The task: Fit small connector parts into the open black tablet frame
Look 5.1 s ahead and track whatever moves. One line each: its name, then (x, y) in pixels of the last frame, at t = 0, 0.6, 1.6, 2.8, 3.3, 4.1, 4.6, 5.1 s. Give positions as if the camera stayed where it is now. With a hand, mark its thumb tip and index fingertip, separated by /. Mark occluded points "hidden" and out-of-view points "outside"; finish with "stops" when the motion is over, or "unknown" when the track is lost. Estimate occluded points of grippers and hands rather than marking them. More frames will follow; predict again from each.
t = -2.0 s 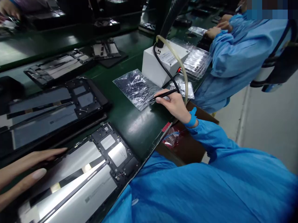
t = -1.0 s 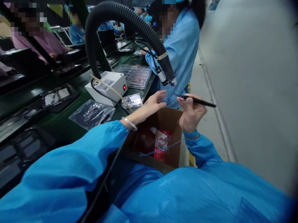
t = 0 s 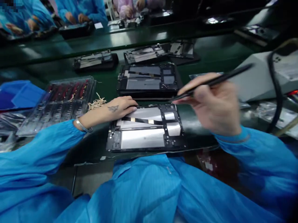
black tweezers: (212, 82) (156, 98) (155, 100) hidden hidden (134, 92) (140, 98) (139, 101)
thin black flex cable connector: hidden hidden hidden hidden hidden (125, 102) (128, 106) (128, 109)
beige backing paper strip: hidden hidden hidden hidden hidden (118, 91) (125, 90) (108, 94)
left hand: (137, 108)/(138, 107) (139, 113)/(141, 113) (138, 113)/(141, 114) (40, 81)/(46, 83) (52, 92)/(51, 91) (129, 120)/(132, 113) (122, 100)/(122, 101) (102, 93)/(103, 97)
right hand: (194, 88)/(187, 90) (148, 103)/(148, 105) (147, 104)/(147, 107) unknown

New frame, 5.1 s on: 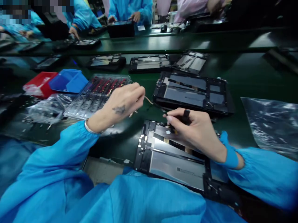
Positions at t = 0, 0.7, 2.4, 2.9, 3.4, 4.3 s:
black tweezers: (183, 118) (193, 109) hidden (215, 136) (199, 127) (217, 138)
thin black flex cable connector: (168, 122) (168, 99) (107, 159) (176, 133) (176, 124) (189, 132)
left hand: (143, 98)/(141, 101) (175, 107)/(164, 117) (104, 166)/(108, 161) (169, 138)/(155, 139) (174, 115)/(172, 125) (171, 128)/(175, 128)
right hand: (166, 117)/(164, 120) (170, 111)/(167, 108) unknown

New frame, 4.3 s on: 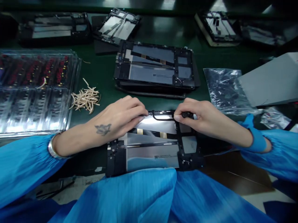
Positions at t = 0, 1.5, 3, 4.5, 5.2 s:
open black tablet frame: (153, 142) (153, 142) (155, 148) hidden (186, 126)
black tweezers: (187, 115) (184, 117) (181, 188) hidden hidden
left hand: (142, 118)/(147, 116) (145, 128)/(154, 119) (163, 110)/(158, 113) unknown
right hand: (176, 117)/(176, 121) (175, 117)/(176, 120) (194, 214)/(153, 164) unknown

